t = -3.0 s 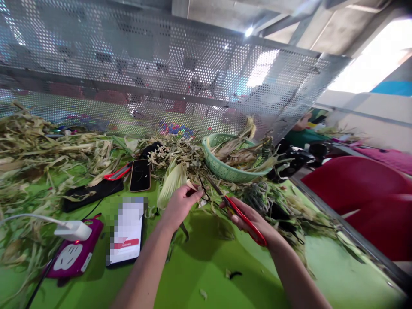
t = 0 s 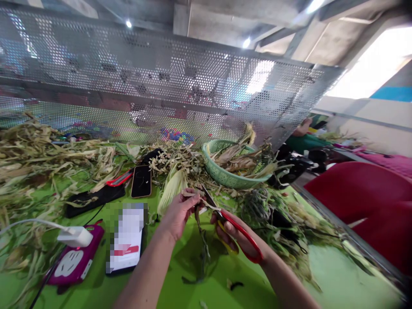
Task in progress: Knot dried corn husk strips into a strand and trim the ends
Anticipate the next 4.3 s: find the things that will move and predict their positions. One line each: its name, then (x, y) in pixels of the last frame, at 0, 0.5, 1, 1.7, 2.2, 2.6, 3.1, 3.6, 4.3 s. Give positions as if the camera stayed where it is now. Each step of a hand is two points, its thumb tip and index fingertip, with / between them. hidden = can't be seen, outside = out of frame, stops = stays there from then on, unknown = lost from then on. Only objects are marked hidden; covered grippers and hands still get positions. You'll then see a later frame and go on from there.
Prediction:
red and yellow scissors: (227, 218) (232, 211) (236, 204) (239, 204) (238, 206) (253, 204) (270, 203) (236, 209) (245, 206)
knotted corn husk strand: (197, 206) (194, 207) (215, 215) (217, 216) (218, 217) (211, 208) (223, 213) (208, 204) (217, 216)
left hand: (200, 194)/(197, 193) (200, 195)/(199, 193) (225, 217)/(217, 214) (224, 218)/(220, 216) (225, 219)/(221, 217) (195, 189)/(201, 191) (203, 197)/(206, 197) (214, 203)/(212, 202) (225, 218)/(223, 213)
right hand: (225, 223)/(213, 221) (227, 213)/(220, 211) (224, 215)/(226, 198) (227, 214)/(227, 199) (226, 214)/(224, 200) (239, 206)/(242, 194) (256, 201)/(259, 193) (224, 216)/(228, 200) (229, 212)/(235, 200)

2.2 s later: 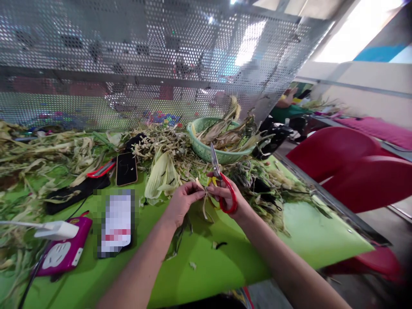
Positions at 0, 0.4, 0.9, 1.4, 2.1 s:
red and yellow scissors: (221, 179) (234, 175) (250, 172) (218, 182) (227, 178)
knotted corn husk strand: (203, 191) (195, 184) (207, 187) (192, 181) (202, 190)
left hand: (208, 192)/(205, 191) (177, 169)/(185, 169) (186, 175)/(190, 175) (197, 179)/(197, 178) (209, 191)/(208, 188)
right hand: (209, 188)/(209, 175) (222, 178)/(225, 167) (237, 171)/(241, 164) (206, 190)/(211, 175) (212, 185)/(218, 174)

